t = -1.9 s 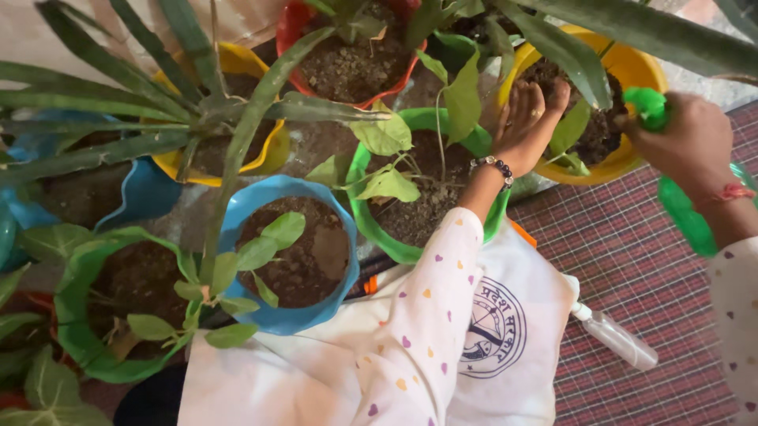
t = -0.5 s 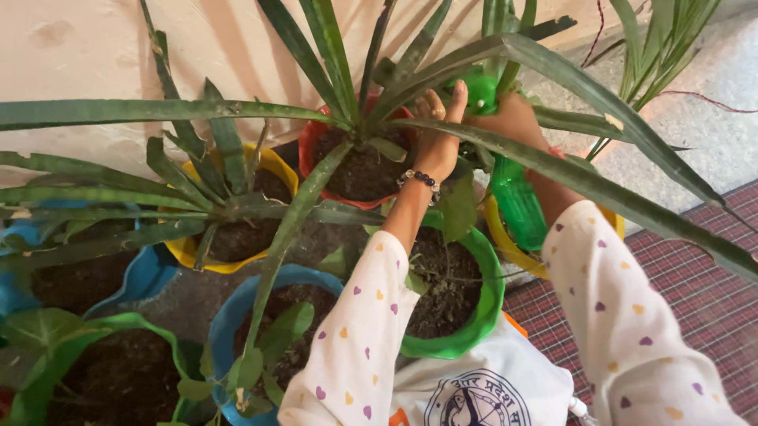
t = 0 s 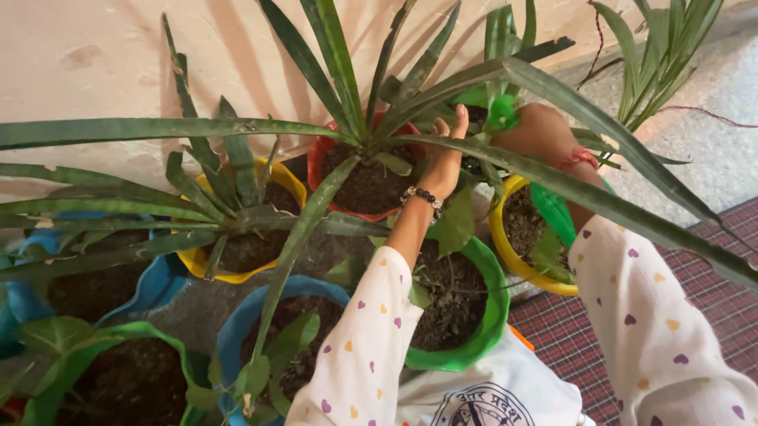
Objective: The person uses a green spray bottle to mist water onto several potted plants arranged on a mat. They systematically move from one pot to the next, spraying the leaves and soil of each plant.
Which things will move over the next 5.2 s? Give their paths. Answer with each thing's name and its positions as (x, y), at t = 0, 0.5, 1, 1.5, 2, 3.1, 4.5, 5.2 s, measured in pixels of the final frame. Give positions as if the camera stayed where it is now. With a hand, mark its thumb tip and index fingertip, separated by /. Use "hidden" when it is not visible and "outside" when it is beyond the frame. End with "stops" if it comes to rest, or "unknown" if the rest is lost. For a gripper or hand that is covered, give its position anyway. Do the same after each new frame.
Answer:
green spray bottle: (542, 183) (606, 174) (609, 198) (556, 356) (515, 335) (531, 307) (553, 352) (449, 411)
left hand: (462, 112)/(434, 119) (465, 120)/(447, 126) (492, 156)/(481, 130) (434, 326)/(396, 282) (425, 293)/(386, 265) (440, 278)/(392, 264) (447, 280)/(398, 263) (273, 386)/(262, 379)
right hand: (492, 141)/(515, 137) (512, 138)/(534, 124) (516, 161)/(524, 154) (471, 323)/(479, 295) (443, 307)/(460, 293) (468, 257)/(470, 243) (481, 302)/(492, 286) (365, 366)/(369, 346)

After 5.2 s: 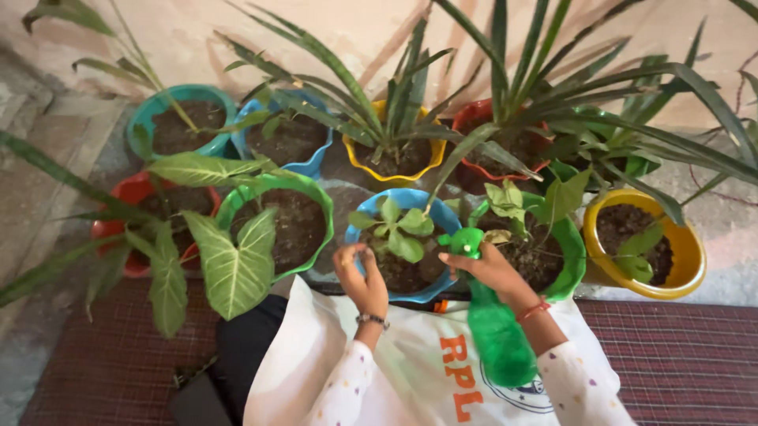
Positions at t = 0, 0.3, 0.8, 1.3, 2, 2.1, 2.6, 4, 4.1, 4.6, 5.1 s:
green spray bottle: (491, 317) (436, 337) (420, 317) (444, 330) (482, 297) (483, 278) (465, 248) (406, 173) (405, 175) (398, 174) (400, 185)
left hand: (370, 249)/(362, 244) (367, 242)/(351, 221) (366, 246)/(353, 222) (370, 243)/(355, 223) (374, 241)/(358, 221) (374, 241)/(358, 221) (376, 242)/(357, 223) (397, 142)/(394, 122) (400, 142)/(396, 124) (406, 149)/(383, 121) (396, 141)/(394, 137)
right hand: (443, 260)/(446, 254) (403, 282)/(405, 277) (384, 275)/(388, 246) (401, 288)/(407, 269) (442, 247)/(442, 239) (440, 231)/(442, 227) (422, 210)/(422, 197) (389, 117)/(396, 117) (394, 111)/(396, 115) (393, 109)/(387, 116) (390, 139)/(388, 136)

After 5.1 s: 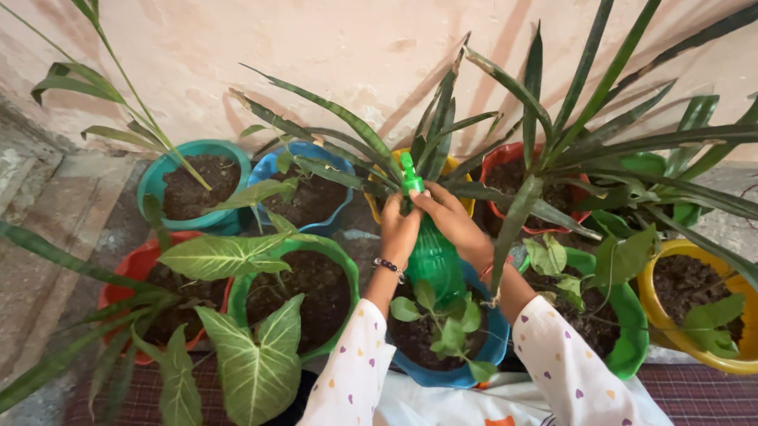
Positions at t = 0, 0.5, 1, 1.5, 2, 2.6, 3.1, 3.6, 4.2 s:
green spray bottle: (429, 243) (451, 273) (473, 280) (475, 274) (478, 279) (540, 359) outside outside (429, 416)
left hand: (424, 194)/(419, 187) (428, 219)/(427, 219) (458, 221)/(467, 221) (469, 217)/(475, 216) (469, 220)/(479, 213) (547, 328)/(537, 275) (494, 395)/(481, 361) (435, 399)/(429, 382) (408, 364)/(409, 345)
right hand: (417, 194)/(412, 186) (424, 217)/(419, 221) (451, 227)/(462, 239) (464, 225)/(472, 209) (469, 235)/(483, 216) (547, 311)/(532, 286) (484, 378)/(479, 360) (413, 396)/(425, 381) (395, 367)/(410, 344)

